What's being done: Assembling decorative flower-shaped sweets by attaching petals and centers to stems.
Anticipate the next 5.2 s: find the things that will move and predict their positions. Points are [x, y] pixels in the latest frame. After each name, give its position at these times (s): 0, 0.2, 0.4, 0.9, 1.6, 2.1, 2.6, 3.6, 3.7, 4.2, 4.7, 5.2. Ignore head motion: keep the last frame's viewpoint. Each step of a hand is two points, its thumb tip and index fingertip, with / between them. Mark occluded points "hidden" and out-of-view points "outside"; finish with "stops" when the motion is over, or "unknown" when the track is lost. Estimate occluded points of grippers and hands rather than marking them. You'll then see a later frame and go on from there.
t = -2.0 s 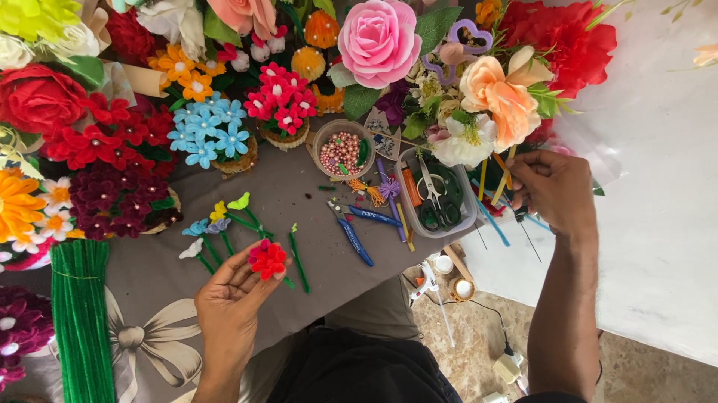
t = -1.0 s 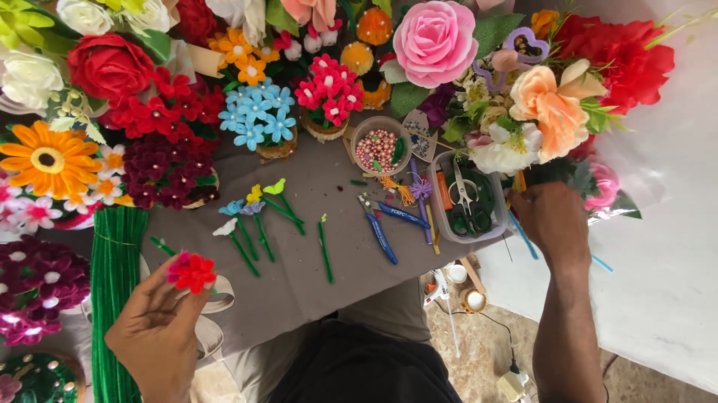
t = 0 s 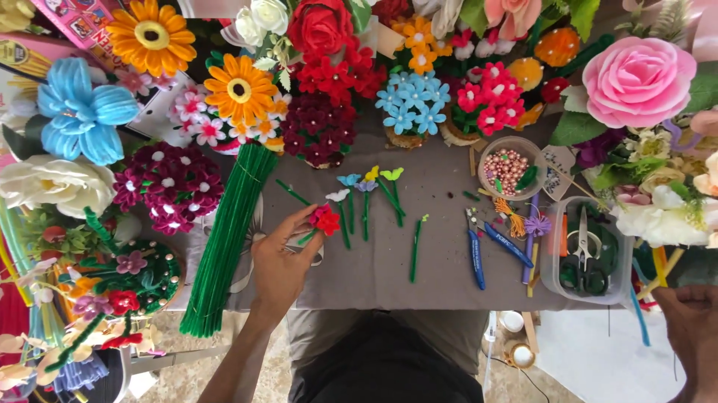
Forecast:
yellow pipe cleaner: hidden [661, 266] [657, 266] [678, 271] [682, 280] [693, 305] outside [388, 284] [371, 266] [314, 265] [313, 260] [339, 265]
small blue pipe-cleaner flower with green stem: [349, 180] [349, 180] [349, 180] [349, 180] [349, 180] [349, 180] [349, 180] [349, 180] [349, 180] [351, 181] [350, 178] [379, 235]
left hand: [326, 235]/[315, 206] [326, 234]/[316, 206] [322, 229]/[313, 200] [323, 232]/[312, 202] [319, 228]/[308, 202] [321, 222]/[308, 203] [358, 226]/[349, 208] [380, 292]/[385, 295] [362, 279]/[366, 281] [314, 258]/[327, 256] [315, 247]/[324, 243] [368, 244]/[370, 233]
right hand: [654, 286]/[674, 292] [661, 288]/[674, 290] [672, 285]/[678, 280] [695, 290]/[696, 285] [705, 306]/[709, 298] outside/[703, 353] outside [396, 272]/[387, 261] [382, 253]/[377, 245] [351, 210]/[362, 214] [352, 208]/[355, 212] [366, 261]/[375, 266]

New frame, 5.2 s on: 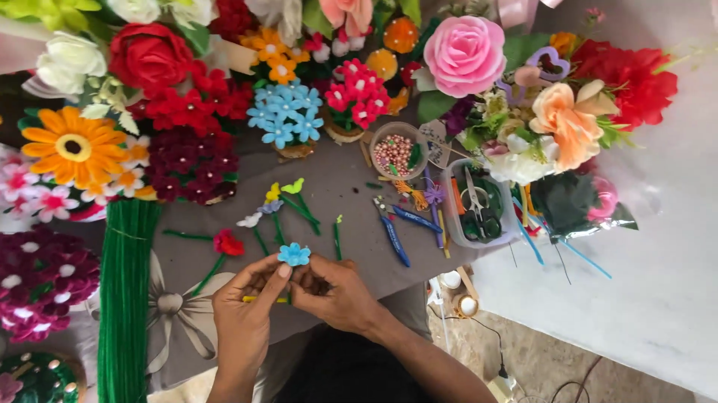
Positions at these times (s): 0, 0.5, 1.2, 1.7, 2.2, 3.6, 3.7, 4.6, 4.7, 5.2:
yellow pipe cleaner: [264, 299] [293, 303] [177, 311] [152, 317] [150, 319] [109, 286] [106, 289] [138, 300] [141, 299] [133, 312]
small blue pipe-cleaner flower with green stem: [294, 255] [296, 256] [233, 280] [160, 244] [157, 240] [151, 233] [147, 234] [195, 265] [197, 265] [193, 276]
left hand: [286, 268]/[287, 255] [301, 274]/[298, 273] [223, 293]/[221, 286] [164, 265]/[157, 265] [159, 260]/[159, 254] [163, 247]/[154, 247] [157, 249]/[149, 246] [189, 268]/[189, 255] [193, 268]/[191, 256] [187, 280]/[186, 266]
right hand: [288, 286]/[299, 287] [332, 280]/[334, 275] [533, 187]/[538, 196] unknown

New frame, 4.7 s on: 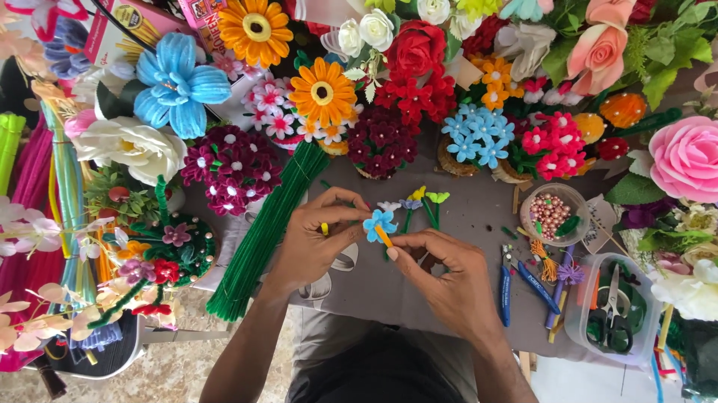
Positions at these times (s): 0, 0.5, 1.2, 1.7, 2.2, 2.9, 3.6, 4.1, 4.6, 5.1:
yellow pipe cleaner: [325, 228] [318, 235] [312, 236] [313, 237] [301, 240] [302, 212] [295, 212] [324, 254] [441, 265] [708, 374]
small blue pipe-cleaner flower with green stem: [379, 226] [375, 233] [368, 230] [370, 232] [349, 212] [332, 197] [322, 193] [322, 187] stops
orange pipe cleaner: [385, 236] [380, 241] [377, 239] [376, 240] [383, 244] [391, 247] [382, 246] [379, 275] [447, 298] [675, 340]
left hand: [368, 226]/[375, 217] [362, 234]/[370, 222] [358, 235]/[365, 223] [357, 238]/[364, 224] [345, 228]/[344, 229] [330, 209]/[328, 212] [321, 207]/[318, 205] [337, 206]/[356, 222] [427, 237]/[441, 223] [434, 275]/[445, 269]
right hand: [393, 253]/[387, 241] [389, 257]/[380, 244] [387, 257]/[379, 246] [385, 257]/[376, 246] [391, 259]/[384, 249] [395, 258]/[390, 251] [388, 257]/[382, 251] [373, 266]/[373, 270] [451, 308]/[452, 311] [692, 399]/outside

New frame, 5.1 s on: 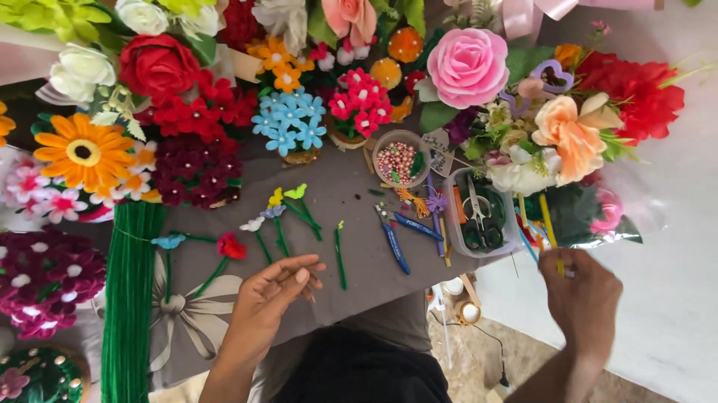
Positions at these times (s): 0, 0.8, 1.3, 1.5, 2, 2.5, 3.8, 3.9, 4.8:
yellow pipe cleaner: [550, 229] [517, 225] stops
orange pipe cleaner: [523, 215] [374, 269] [285, 276] [262, 285] [256, 283] [252, 280] [280, 246] [282, 247] [269, 251]
left hand: [305, 272]/[319, 258] [356, 262]/[366, 248] [277, 257]/[287, 252] [268, 261]/[284, 257] [267, 274]/[278, 268] [264, 269]/[269, 261] [265, 252]/[271, 242] [267, 251]/[274, 244] [263, 255]/[267, 250]
right hand: [548, 255]/[550, 264] [374, 262]/[373, 258] [292, 265]/[292, 262] [289, 261]/[281, 248] [287, 276]/[286, 268] [279, 267]/[279, 260] [290, 242]/[289, 250] [294, 246]/[292, 253] [279, 246]/[276, 250]

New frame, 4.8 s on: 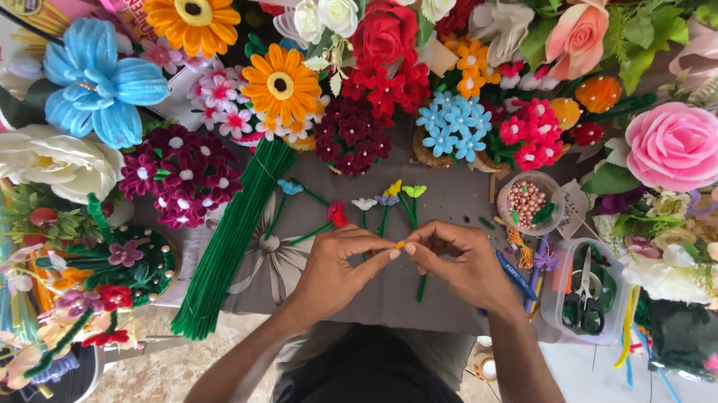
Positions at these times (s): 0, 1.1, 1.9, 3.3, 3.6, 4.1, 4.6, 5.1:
left hand: [394, 247]/[402, 245] [398, 236]/[400, 231] [399, 237]/[404, 232] [394, 239]/[397, 235] [396, 241]/[399, 239] [408, 234]/[411, 229] [403, 244]/[407, 243] [408, 237]/[410, 232]
right hand: [409, 245]/[403, 246] [411, 227]/[405, 225] [412, 225]/[409, 229] [412, 229]/[405, 224] [412, 238]/[407, 240] [416, 223]/[408, 228] [415, 235]/[409, 234] [417, 227]/[413, 230]

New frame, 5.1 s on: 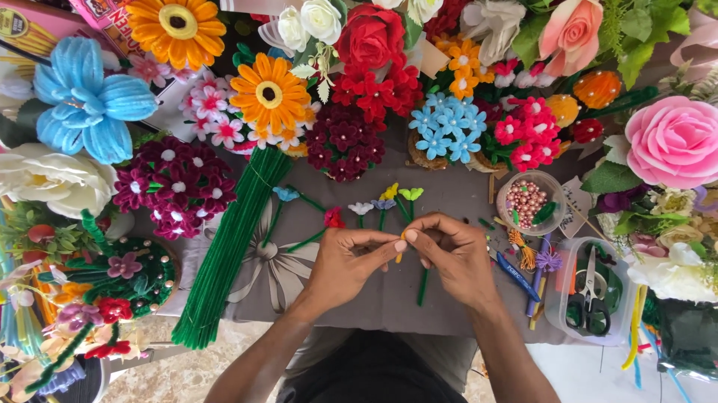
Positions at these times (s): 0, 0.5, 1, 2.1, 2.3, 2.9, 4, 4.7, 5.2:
orange pipe cleaner: [401, 245] [402, 241] [397, 246] [405, 248] [404, 252] [402, 252] [454, 245] [461, 245] [462, 245]
blue-handled wire cutters: [505, 266] [505, 266] [505, 266] [505, 266] [505, 266] [505, 266] [491, 283] [503, 277] [505, 281]
left hand: [401, 245]/[404, 239] [396, 249]/[398, 246] [398, 248]/[401, 242] [403, 254]/[402, 252] [407, 253]/[408, 249] [401, 256]/[404, 254] [450, 250]/[452, 247] [458, 246]/[458, 245] [458, 248]/[458, 247]
right hand: [411, 234]/[408, 237] [408, 241]/[400, 233] [406, 238]/[403, 243] [414, 245]/[410, 250] [413, 241]/[412, 248] [463, 279]/[491, 253] [476, 303]/[470, 267] [480, 295]/[475, 262] [483, 295]/[473, 269]

